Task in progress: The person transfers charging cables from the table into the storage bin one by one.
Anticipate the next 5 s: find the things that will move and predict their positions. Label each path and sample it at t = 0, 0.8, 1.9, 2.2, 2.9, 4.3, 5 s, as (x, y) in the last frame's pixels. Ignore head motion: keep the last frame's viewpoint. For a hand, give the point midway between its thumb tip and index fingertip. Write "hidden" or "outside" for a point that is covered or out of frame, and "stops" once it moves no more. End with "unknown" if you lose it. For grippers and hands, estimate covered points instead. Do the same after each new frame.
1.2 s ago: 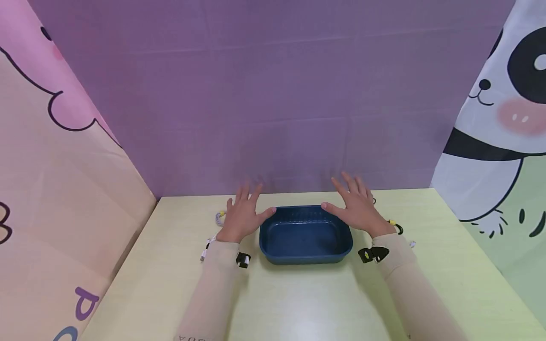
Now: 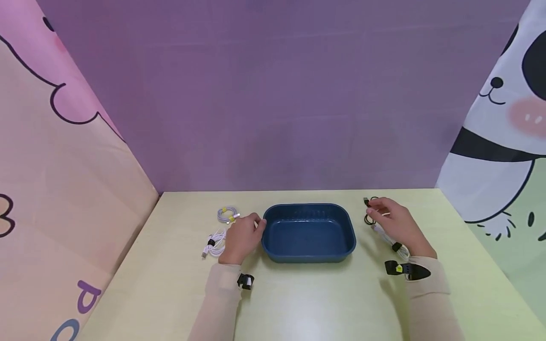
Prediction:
right hand: (358, 206) (375, 209) (383, 218) stops

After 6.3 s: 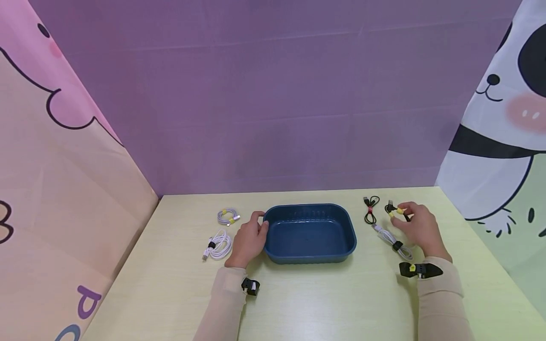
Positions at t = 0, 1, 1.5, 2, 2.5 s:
black coiled cable with yellow ties: (398, 213) (391, 206) (387, 206) (383, 206) (380, 206)
right hand: (383, 212) (377, 206) (372, 205) (370, 205) (368, 206)

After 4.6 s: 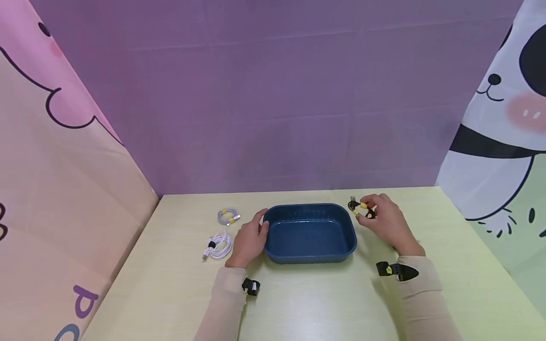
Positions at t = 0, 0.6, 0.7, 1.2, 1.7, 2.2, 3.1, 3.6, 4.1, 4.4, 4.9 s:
black coiled cable with yellow ties: (362, 208) (356, 210) (355, 211) (351, 213) (345, 216) (339, 218) (330, 225) (325, 228) (322, 232) stops
right hand: (350, 209) (344, 210) (343, 210) (338, 213) (333, 216) (328, 219) (318, 225) (314, 229) (312, 232) stops

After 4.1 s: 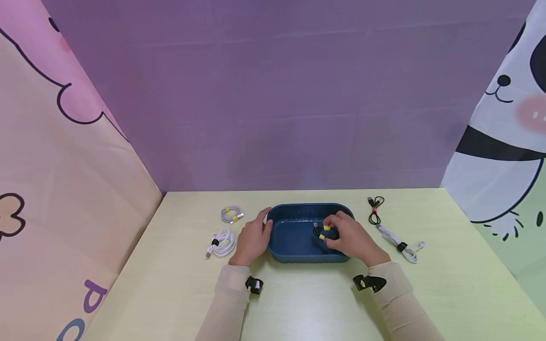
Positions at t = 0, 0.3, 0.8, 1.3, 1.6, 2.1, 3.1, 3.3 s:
black coiled cable with yellow ties: (326, 232) (326, 234) (325, 236) (325, 239) (326, 242) stops
right hand: (315, 232) (315, 234) (315, 235) (316, 238) (315, 240) (315, 241) (330, 210) unknown

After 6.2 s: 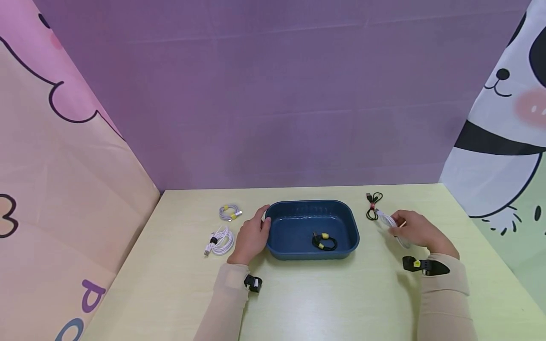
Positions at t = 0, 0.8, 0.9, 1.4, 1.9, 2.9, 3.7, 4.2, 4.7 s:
long white cable bundle with black strap: (393, 227) (388, 218) (387, 218) (384, 214) (382, 211) (377, 208) (372, 207) (370, 206) (368, 206)
right hand: (378, 227) (371, 217) (371, 216) (369, 214) (366, 212) (363, 210) (358, 209) (356, 208) (354, 208)

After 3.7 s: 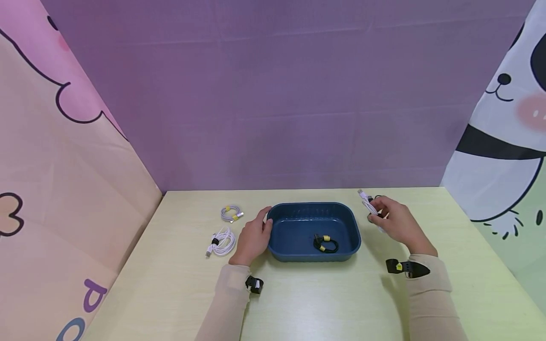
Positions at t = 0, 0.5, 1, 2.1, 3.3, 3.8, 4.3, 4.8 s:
long white cable bundle with black strap: (374, 210) (371, 209) (369, 209) (364, 210) (356, 211) (354, 211) (349, 211) (347, 211)
right hand: (359, 212) (357, 211) (355, 210) (349, 210) (342, 210) (339, 211) (335, 211) (334, 212)

